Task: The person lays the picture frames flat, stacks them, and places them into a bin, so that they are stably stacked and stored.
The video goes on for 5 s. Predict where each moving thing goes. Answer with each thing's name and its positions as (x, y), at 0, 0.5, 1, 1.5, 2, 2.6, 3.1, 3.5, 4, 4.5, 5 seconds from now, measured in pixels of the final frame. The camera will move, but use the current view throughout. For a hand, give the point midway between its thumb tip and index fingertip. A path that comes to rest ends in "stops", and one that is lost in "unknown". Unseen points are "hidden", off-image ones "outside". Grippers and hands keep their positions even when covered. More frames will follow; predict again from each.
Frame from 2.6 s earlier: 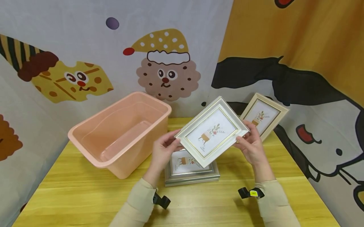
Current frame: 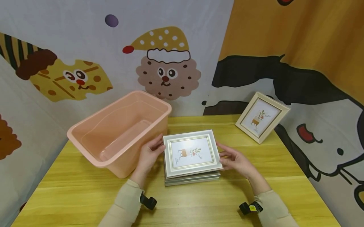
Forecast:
left hand: (164, 141) (165, 143) (165, 143) (165, 143) (165, 145) (165, 145) (165, 145) (166, 145) (166, 148) (167, 151) (177, 155)
right hand: (219, 152) (218, 154) (218, 155) (217, 156) (217, 157) (217, 157) (217, 158) (218, 157) (227, 153) (251, 144) (279, 133)

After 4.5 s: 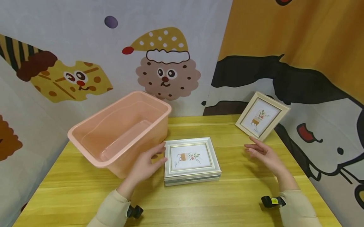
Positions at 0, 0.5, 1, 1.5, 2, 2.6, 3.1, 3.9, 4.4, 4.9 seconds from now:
beige wooden picture frame: (262, 117) (262, 117) (262, 117) (262, 117) (261, 120) (261, 121) (254, 125) (239, 136) (232, 136) (228, 132)
left hand: (167, 151) (177, 155) (188, 154) (194, 154) (200, 151) (205, 146) (204, 136) (203, 128) (202, 132) (201, 139)
right hand: (251, 143) (279, 133) (291, 118) (287, 109) (285, 113) (290, 115) (285, 115) (266, 122) (256, 123) (254, 123)

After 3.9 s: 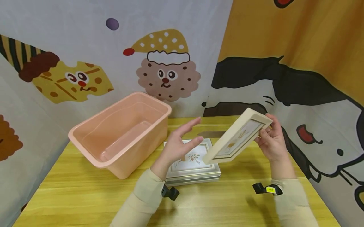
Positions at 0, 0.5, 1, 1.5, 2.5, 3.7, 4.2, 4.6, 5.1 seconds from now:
beige wooden picture frame: (239, 136) (232, 137) (227, 133) (220, 133) (223, 131) (213, 129) (208, 133) (203, 137) (199, 142)
left hand: (203, 128) (202, 133) (201, 139) (203, 141) (198, 145) (184, 138) (180, 136) (175, 134) (169, 132)
right hand: (265, 123) (255, 123) (253, 124) (247, 124) (248, 124) (240, 126) (235, 126) (231, 128) (227, 134)

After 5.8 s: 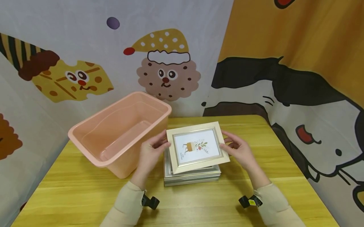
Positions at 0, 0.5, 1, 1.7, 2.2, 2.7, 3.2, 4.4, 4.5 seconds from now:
beige wooden picture frame: (197, 147) (192, 151) stops
left hand: (169, 137) (165, 141) (164, 143) (166, 145) (166, 146) (166, 145) (166, 146) (163, 157) (164, 157)
right hand: (222, 139) (216, 144) (214, 147) (215, 148) (214, 148) (214, 149) (214, 149) (218, 151) (218, 151)

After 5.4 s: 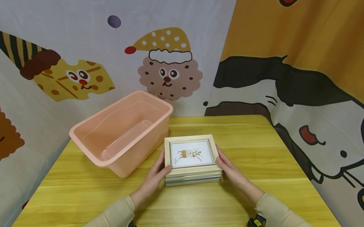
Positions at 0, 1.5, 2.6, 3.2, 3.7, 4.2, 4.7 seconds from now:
white picture frame with gold trim: (194, 176) (194, 176) (200, 167) (205, 152) (202, 141) (188, 132) (165, 125)
beige wooden picture frame: (192, 154) (192, 155) (199, 144) (204, 127) (200, 115) (184, 106) (158, 98)
silver-gray picture frame: (193, 182) (193, 182) (198, 173) (204, 158) (201, 147) (188, 139) (165, 131)
left hand: (168, 157) (169, 156) (174, 145) (177, 128) (172, 116) (155, 107) (129, 102)
right hand: (217, 152) (217, 152) (227, 141) (233, 122) (231, 108) (215, 96) (189, 85)

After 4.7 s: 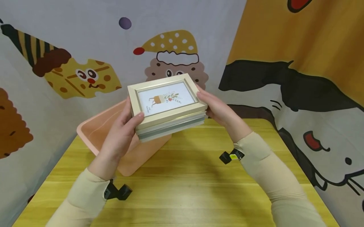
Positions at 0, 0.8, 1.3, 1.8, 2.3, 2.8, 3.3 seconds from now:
white picture frame with gold trim: (172, 125) (146, 122) (139, 123) (139, 126) (139, 127) stops
beige wooden picture frame: (166, 99) (135, 100) (126, 102) (125, 105) (126, 108) stops
silver-gray picture frame: (172, 131) (148, 129) (141, 128) (140, 131) stops
left hand: (138, 101) (108, 104) (99, 108) (100, 112) (102, 116) (102, 119) (101, 119)
right hand: (196, 86) (162, 82) (152, 85) (149, 88) (150, 91) (149, 91) (147, 90)

